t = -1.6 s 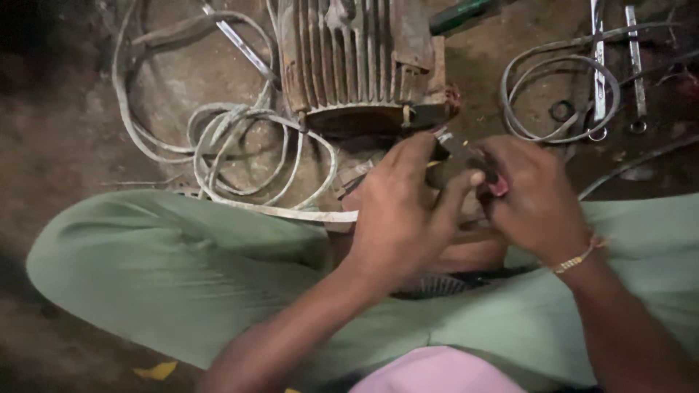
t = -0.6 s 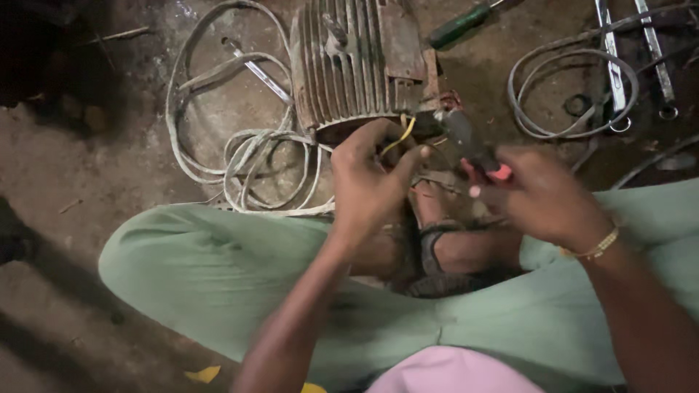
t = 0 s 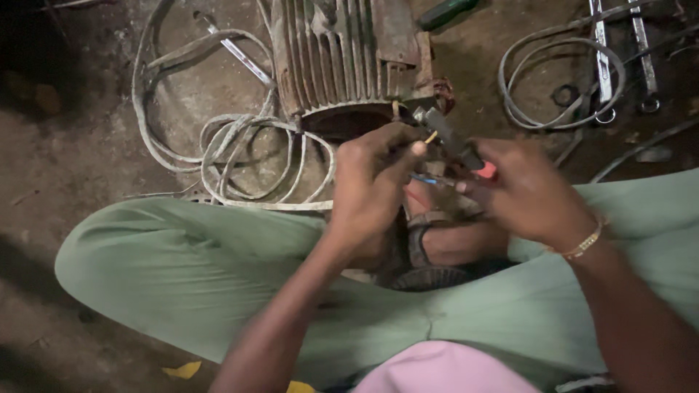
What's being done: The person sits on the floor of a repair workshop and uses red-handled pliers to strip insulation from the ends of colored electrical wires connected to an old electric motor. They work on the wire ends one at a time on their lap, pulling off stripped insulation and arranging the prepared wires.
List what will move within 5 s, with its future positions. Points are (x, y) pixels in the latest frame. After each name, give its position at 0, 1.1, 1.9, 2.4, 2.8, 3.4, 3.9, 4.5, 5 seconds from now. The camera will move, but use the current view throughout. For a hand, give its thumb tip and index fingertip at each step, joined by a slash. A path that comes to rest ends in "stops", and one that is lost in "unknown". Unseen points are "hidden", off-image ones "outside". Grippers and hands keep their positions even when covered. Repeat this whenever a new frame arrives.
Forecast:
red-handled pliers: (465, 153) (465, 149) (466, 151) (463, 150) (453, 144) (457, 137) (455, 130) (460, 127) (461, 142)
white cable with colored wire ends: (288, 206) (283, 209) (285, 209) (284, 205) (283, 204) (281, 198) (281, 193) (292, 193) (286, 198)
left hand: (422, 147)/(423, 141) (425, 142)/(427, 140) (454, 159)/(429, 139) (457, 151)/(438, 147) (445, 144)/(419, 140) (444, 135)/(416, 135) (440, 125)/(418, 134) (443, 121)/(421, 123) (459, 140)/(432, 133)
right hand: (463, 185)/(462, 162) (464, 185)/(472, 164) (472, 185)/(472, 170) (475, 186)/(471, 166) (459, 178)/(460, 168) (458, 164)/(466, 159) (462, 145)/(464, 148) (461, 134)/(476, 149) (448, 171)/(455, 157)

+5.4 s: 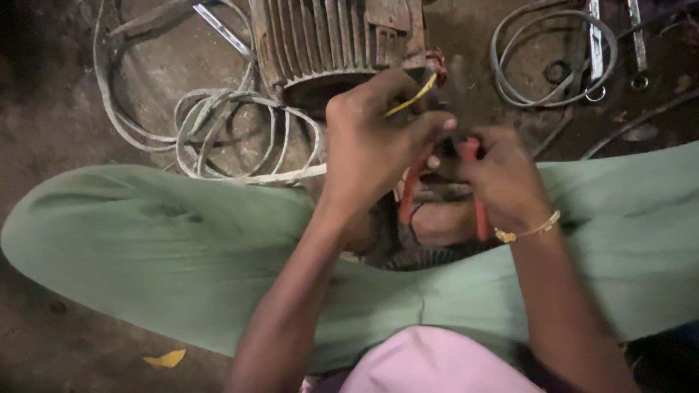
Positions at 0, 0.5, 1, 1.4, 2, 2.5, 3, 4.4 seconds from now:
red-handled pliers: (452, 140) (467, 134) (473, 143) (477, 162) (470, 160) (470, 160) (478, 158) (474, 142)
white cable with colored wire ends: (264, 179) (259, 178) (258, 176) (261, 184) (269, 188) (271, 187) (276, 186) (280, 184)
left hand: (444, 119)/(423, 108) (428, 120)/(424, 118) (424, 125)/(429, 114) (426, 136)/(420, 127) (429, 144)/(423, 132) (428, 145)/(425, 134) (437, 143)/(427, 134) (456, 139)/(436, 120)
right hand: (443, 164)/(440, 156) (465, 187)/(454, 161) (468, 203)/(451, 172) (485, 213)/(472, 184) (487, 206)/(479, 184) (488, 194)/(482, 173) (481, 194)/(474, 176) (473, 178)/(473, 151)

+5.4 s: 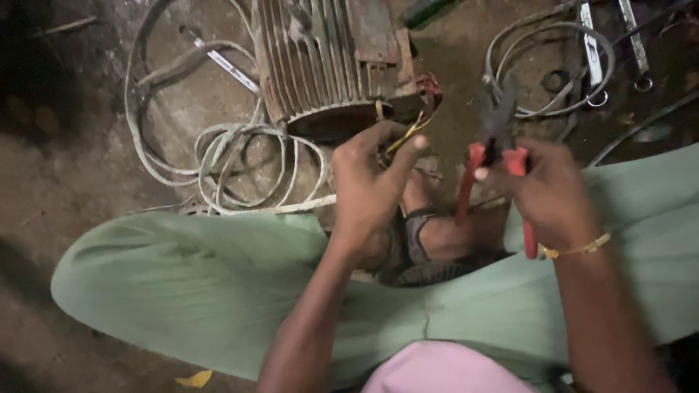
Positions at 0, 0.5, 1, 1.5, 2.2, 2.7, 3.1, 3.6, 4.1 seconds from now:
red-handled pliers: (499, 147) (463, 144) (441, 124) stops
white cable with colored wire ends: (280, 210) (271, 210) (221, 226) (228, 238) (246, 217) (246, 215) stops
left hand: (420, 139)/(410, 134) (405, 143)/(408, 146) (387, 176)/(403, 199) (416, 198)/(432, 197) (369, 224)/(402, 187) (411, 202)/(410, 204) (410, 211)/(415, 193) (391, 215)/(404, 190) (409, 193)/(409, 188)
right hand: (479, 175)/(483, 156) (461, 158)/(469, 149) (451, 162)/(447, 151) (429, 217)/(438, 182) (434, 207)/(428, 155) (448, 200)/(442, 190) (445, 194)/(447, 185) (438, 195)/(440, 174) (437, 180)/(441, 170)

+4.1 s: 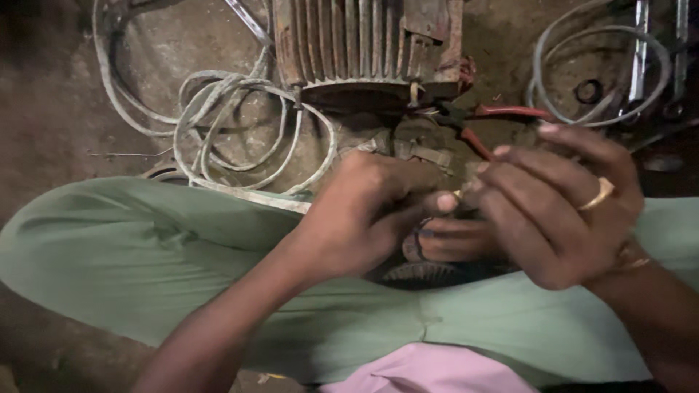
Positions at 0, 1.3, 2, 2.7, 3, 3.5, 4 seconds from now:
left hand: (442, 205)/(438, 196) (415, 211)/(434, 188) (437, 195)/(448, 170) (417, 185)/(434, 167) (427, 172)/(432, 155) (435, 178)/(449, 159) (415, 170)/(428, 154)
right hand: (474, 193)/(483, 185) (472, 192)/(458, 183) (486, 192)/(483, 191) (463, 176)/(458, 159) (470, 168)/(491, 138) (469, 168)/(480, 162) (461, 179)/(462, 142)

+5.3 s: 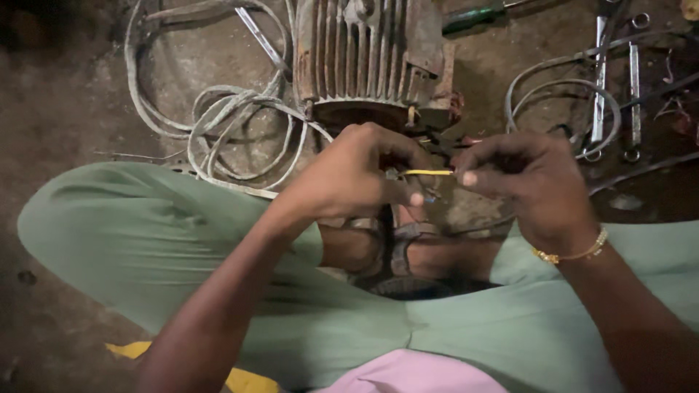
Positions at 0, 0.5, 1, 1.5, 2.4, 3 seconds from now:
white cable with colored wire ends: (232, 187) (229, 184) (236, 188) (251, 190) (248, 188) (255, 193)
left hand: (421, 206)/(431, 180) (419, 190)/(433, 176) (432, 215)/(435, 203) (422, 218)/(436, 193) (446, 206)/(442, 209) (423, 214)/(445, 186)
right hand: (468, 181)/(464, 165) (456, 211)/(464, 189) (467, 217)/(463, 199) (448, 221)/(447, 220) (468, 211)/(472, 198) (457, 208)/(445, 199)

